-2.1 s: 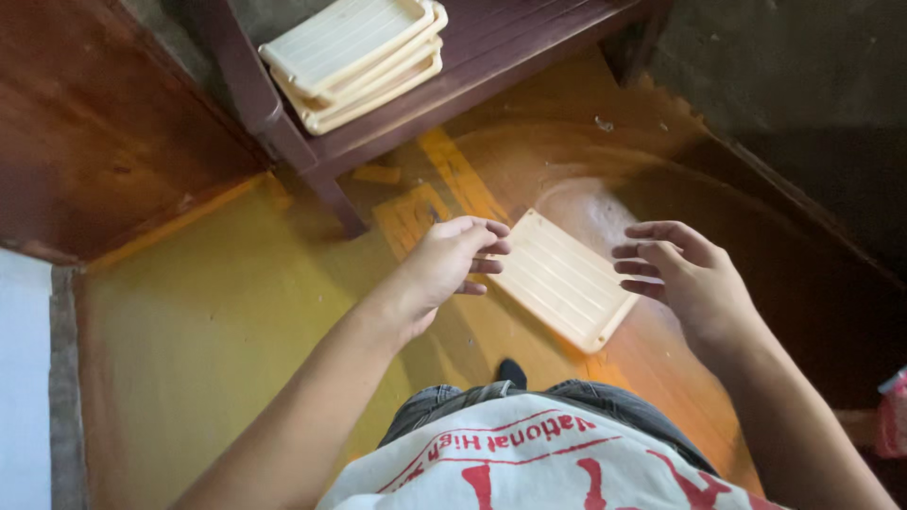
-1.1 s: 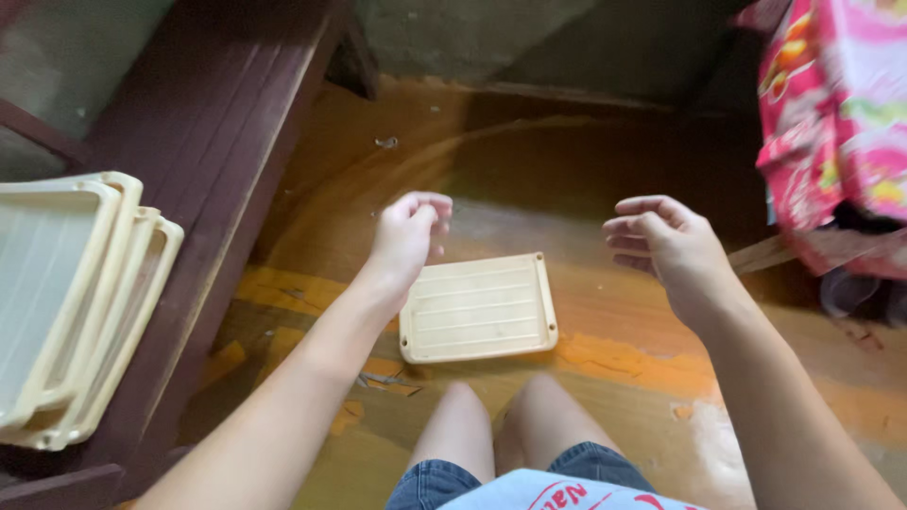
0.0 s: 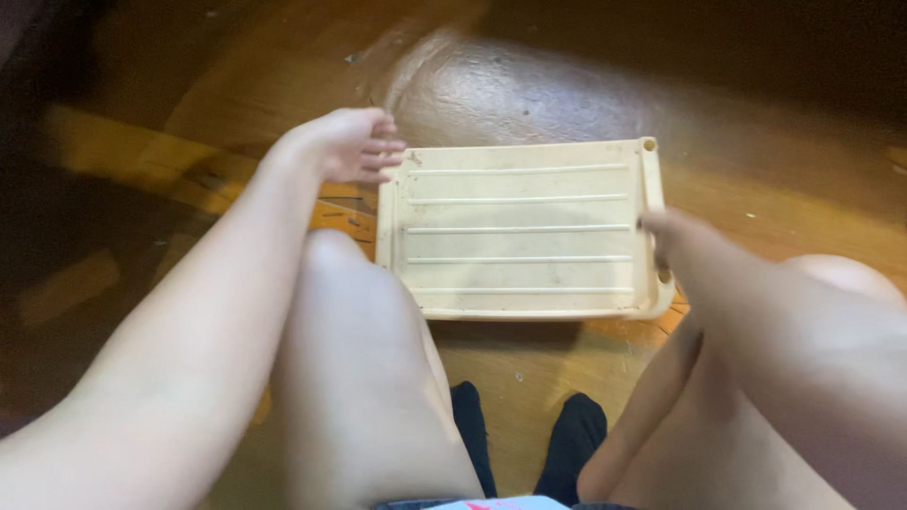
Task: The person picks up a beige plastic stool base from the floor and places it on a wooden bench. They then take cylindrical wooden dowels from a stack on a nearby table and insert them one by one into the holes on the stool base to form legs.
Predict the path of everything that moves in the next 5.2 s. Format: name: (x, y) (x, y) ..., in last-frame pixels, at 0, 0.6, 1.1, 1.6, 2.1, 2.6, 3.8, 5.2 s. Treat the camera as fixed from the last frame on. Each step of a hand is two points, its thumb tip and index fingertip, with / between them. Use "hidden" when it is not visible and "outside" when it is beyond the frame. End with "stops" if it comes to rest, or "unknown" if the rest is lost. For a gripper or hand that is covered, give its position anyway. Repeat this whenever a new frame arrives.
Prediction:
beige plastic tray-shaped stool base: (522, 229) (508, 230) (503, 160) (510, 140) (521, 133) (653, 320) hidden hidden
left hand: (384, 122)/(392, 133) (362, 239)/(358, 242) (327, 196)/(319, 212) (316, 131)/(331, 149) (304, 117)/(317, 143) (135, 235)/(164, 250) unknown
right hand: (639, 217)/(641, 228) (622, 261)/(623, 276) (645, 158)/(650, 160) (676, 149)/(674, 148) (705, 175)/(700, 178) outside unknown

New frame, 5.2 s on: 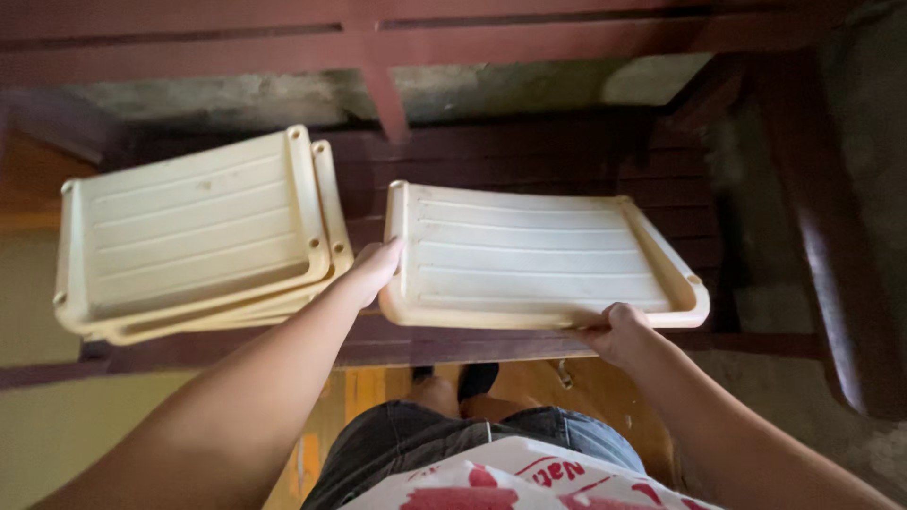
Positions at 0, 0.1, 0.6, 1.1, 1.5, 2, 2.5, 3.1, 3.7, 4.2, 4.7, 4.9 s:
beige plastic tray-shaped stool base: (536, 258) (553, 245) (545, 207) (545, 221) (559, 226) (552, 193) stops
beige plastic tray with brown spot: (191, 229) (191, 229) (191, 229) (191, 229) (191, 229) (191, 229) (191, 229) (191, 229) (397, 163) stops
left hand: (407, 244)/(412, 263) (415, 240)/(417, 255) (439, 255)/(435, 254) (443, 275)/(442, 274) (453, 277)/(453, 278) (464, 273)/(472, 271) (487, 243)/(497, 242) (392, 203)/(402, 200) (320, 217)/(318, 227) (317, 230)/(306, 235) (368, 221)/(362, 227) (341, 224)/(317, 224)
right hand: (606, 318)/(595, 318) (608, 305)/(592, 307) (599, 252)/(586, 264) (593, 268)/(581, 273) (594, 277)/(585, 284) (592, 265)/(576, 265) (587, 225)/(566, 225) (519, 169)/(501, 174) (509, 196)/(511, 201) (483, 208)/(489, 213) (467, 214)/(477, 211) (475, 199)/(491, 191)

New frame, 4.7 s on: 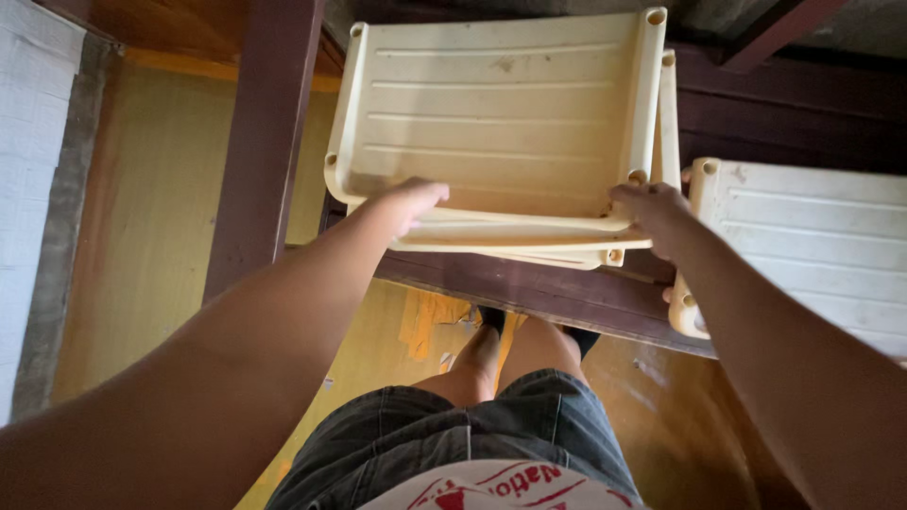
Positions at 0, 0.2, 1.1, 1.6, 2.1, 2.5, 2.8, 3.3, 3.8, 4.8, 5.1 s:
beige plastic tray-shaped stool base: (815, 255) (815, 255) (815, 255) (815, 255) (815, 255) (815, 255) (815, 255) (815, 255) (815, 255) (718, 229) (778, 232)
beige plastic tray with brown spot: (496, 120) (502, 117) (540, 173) (489, 207) (347, 187) stops
left hand: (443, 193)/(433, 192) (401, 193)/(366, 184) (384, 215)/(381, 214) (383, 237)/(362, 225) (477, 254)/(475, 251) outside/(726, 504) outside (670, 465)/(692, 452) (586, 235)/(589, 239) (581, 231)/(560, 230) (585, 229)/(563, 225)
right hand: (608, 207)/(623, 196) (631, 189)/(664, 172) (672, 266)/(689, 238) (642, 268)/(663, 246) (707, 302)/(686, 286) outside unknown

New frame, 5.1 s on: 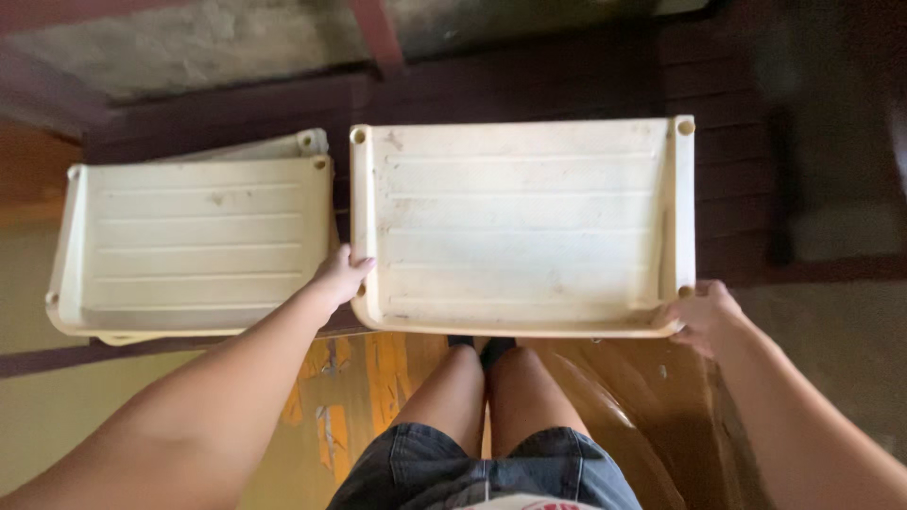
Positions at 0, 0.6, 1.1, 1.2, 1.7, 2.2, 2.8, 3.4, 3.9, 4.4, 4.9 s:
beige plastic tray-shaped stool base: (522, 229) (650, 333) outside outside outside outside outside outside outside outside outside
left hand: (375, 261)/(363, 259) (401, 327)/(385, 314) (500, 410)/(484, 350) (525, 425)/(513, 361) outside outside outside (641, 446)/(625, 423) (630, 430)/(614, 402) (578, 417)/(565, 395) (560, 427)/(546, 408)
right hand: (659, 323)/(686, 293) outside outside outside outside outside outside outside outside outside outside

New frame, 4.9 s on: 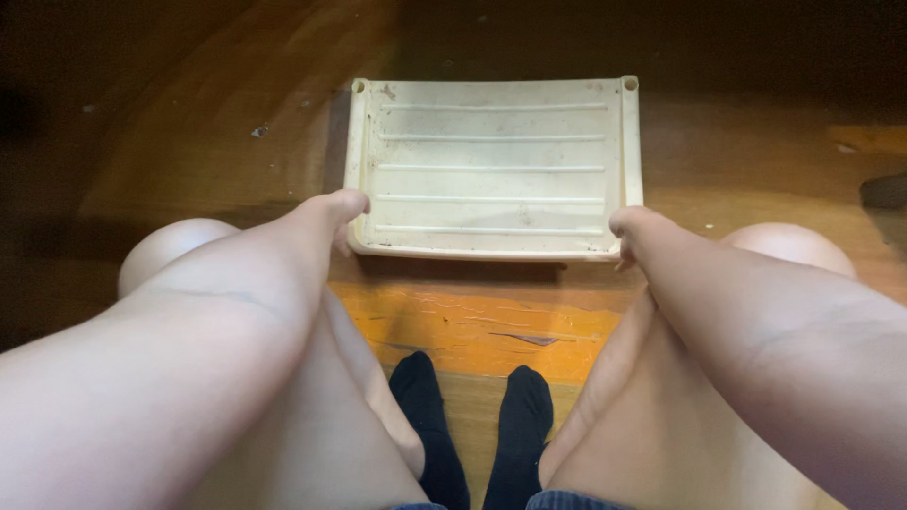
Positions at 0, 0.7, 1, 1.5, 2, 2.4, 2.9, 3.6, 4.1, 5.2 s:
beige plastic tray-shaped stool base: (493, 170) (493, 171) (519, 201) stops
left hand: (371, 208)/(358, 216) (363, 214)/(357, 220) (371, 195)/(368, 186) (474, 155)/(511, 135) outside unknown
right hand: (601, 235)/(618, 235) (594, 228)/(611, 229) (582, 191)/(597, 193) (643, 108)/(612, 82) (648, 67)/(600, 38) unknown

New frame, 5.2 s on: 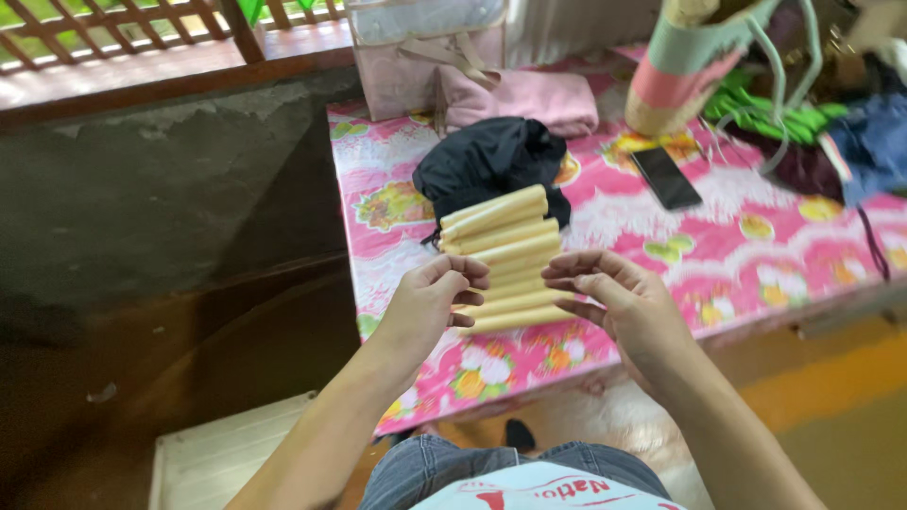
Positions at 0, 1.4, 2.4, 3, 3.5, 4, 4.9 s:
beige cylindrical dowel: (495, 210) (531, 216) (528, 207) (516, 212) (460, 250) (373, 312) (129, 463)
left hand: (463, 277)/(485, 276) (475, 237)/(469, 243) (485, 224)/(470, 228) (474, 241)/(473, 232) (412, 297)/(404, 284) (319, 382)/(315, 365) outside
right hand: (581, 278)/(560, 269) (584, 201)/(578, 202) (579, 199)/(566, 200) (576, 202)/(561, 201) (529, 226)/(513, 222) (447, 272)/(432, 267) (208, 366)/(200, 368)

